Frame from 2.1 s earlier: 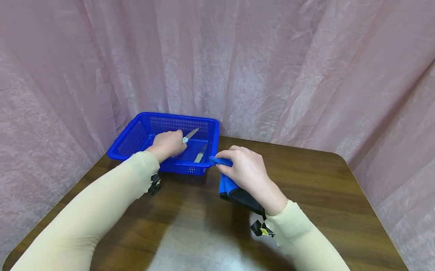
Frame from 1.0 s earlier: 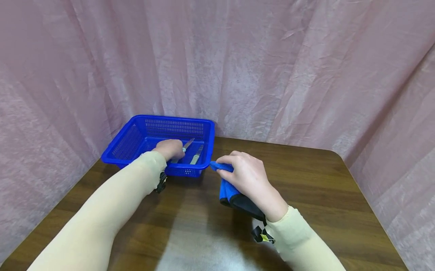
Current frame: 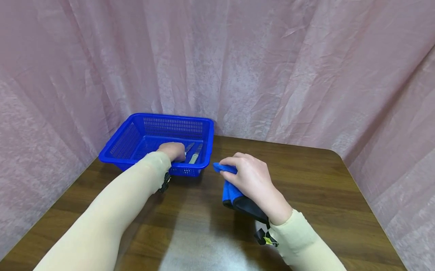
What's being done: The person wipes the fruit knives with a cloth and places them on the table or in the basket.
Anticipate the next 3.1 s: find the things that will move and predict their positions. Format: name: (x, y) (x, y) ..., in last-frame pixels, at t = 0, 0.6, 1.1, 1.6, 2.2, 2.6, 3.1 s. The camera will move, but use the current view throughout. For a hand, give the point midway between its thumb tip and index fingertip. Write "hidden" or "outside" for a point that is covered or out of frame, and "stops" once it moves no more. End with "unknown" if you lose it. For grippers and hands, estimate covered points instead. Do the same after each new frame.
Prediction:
blue cloth with black trim: (235, 193) (239, 193) (244, 191) (252, 192) (265, 198) (270, 201) (277, 204)
left hand: (179, 159) (179, 159) (179, 150) (184, 142) (195, 142) (205, 148) (223, 159)
right hand: (219, 168) (223, 167) (228, 167) (236, 169) (249, 173) (255, 175) (261, 178)

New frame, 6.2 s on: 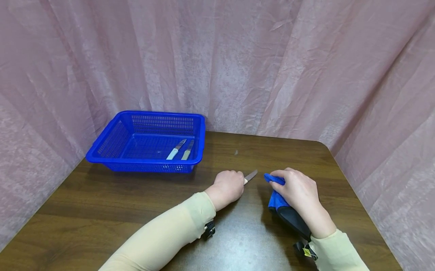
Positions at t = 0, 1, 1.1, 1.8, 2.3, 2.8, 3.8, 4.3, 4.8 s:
fruit knife with cream handle: (245, 180) (236, 176) (233, 177) (219, 175) (212, 177) (209, 178) (213, 174) stops
blue cloth with black trim: (281, 201) (278, 199) (277, 198) (266, 195) (258, 195) (250, 195) (244, 194) (240, 197) (240, 198)
left hand: (238, 183) (229, 178) (226, 179) (211, 179) (204, 181) (201, 181) (206, 176) stops
right hand: (268, 180) (265, 176) (263, 175) (252, 172) (244, 171) (236, 170) (232, 168) (227, 171) (225, 172)

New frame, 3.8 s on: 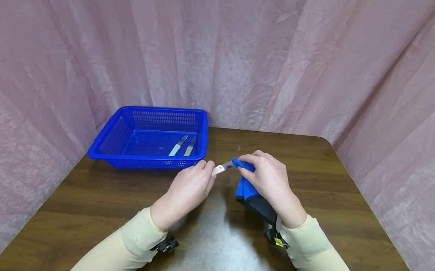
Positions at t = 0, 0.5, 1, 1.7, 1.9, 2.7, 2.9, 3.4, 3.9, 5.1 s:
blue cloth with black trim: (249, 190) (245, 194) (245, 194) (249, 192) (250, 191) (255, 188) (256, 187) (258, 186) (259, 185) (250, 195)
right hand: (236, 164) (231, 168) (230, 168) (234, 166) (235, 165) (242, 162) (244, 162) (247, 161) (248, 159) (232, 168)

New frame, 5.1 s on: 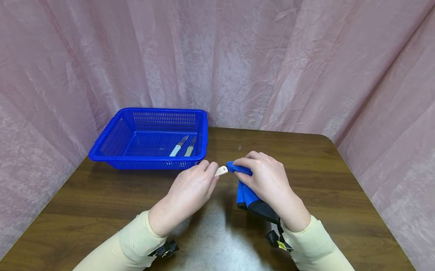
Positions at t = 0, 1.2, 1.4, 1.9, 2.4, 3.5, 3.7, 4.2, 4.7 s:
blue cloth with black trim: (250, 195) (254, 191) (255, 189) (258, 188) (260, 186) stops
right hand: (232, 168) (239, 164) (240, 163) (244, 162) (247, 161) stops

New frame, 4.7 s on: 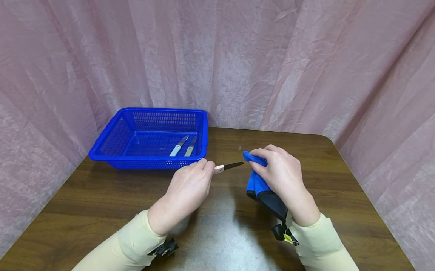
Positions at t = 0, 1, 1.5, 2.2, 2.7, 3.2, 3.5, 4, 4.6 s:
blue cloth with black trim: (260, 186) (258, 187) (252, 191) (246, 197) (248, 194) (251, 191) (253, 189) (257, 186) (261, 184)
right hand: (248, 158) (245, 159) (237, 164) (230, 169) (232, 167) (237, 164) (239, 162) (245, 159) (251, 157)

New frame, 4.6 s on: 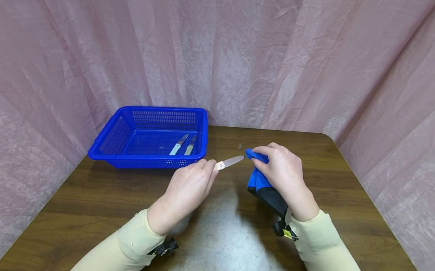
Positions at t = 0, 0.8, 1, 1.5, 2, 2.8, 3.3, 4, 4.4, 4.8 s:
fruit knife with cream handle: (220, 166) (219, 166) (219, 167) (219, 166) (219, 165) (218, 164) (219, 163) (217, 164) (213, 160) (205, 153)
blue cloth with black trim: (261, 183) (249, 193) (248, 194) (250, 192) (254, 189) (259, 184) (262, 184) (268, 185) (266, 187) (264, 187)
left hand: (212, 170) (212, 170) (213, 170) (212, 170) (212, 169) (211, 168) (212, 166) (210, 165) (206, 164) (198, 159)
right hand: (251, 156) (234, 165) (231, 166) (234, 164) (239, 161) (247, 156) (251, 156) (256, 157) (252, 162) (250, 163)

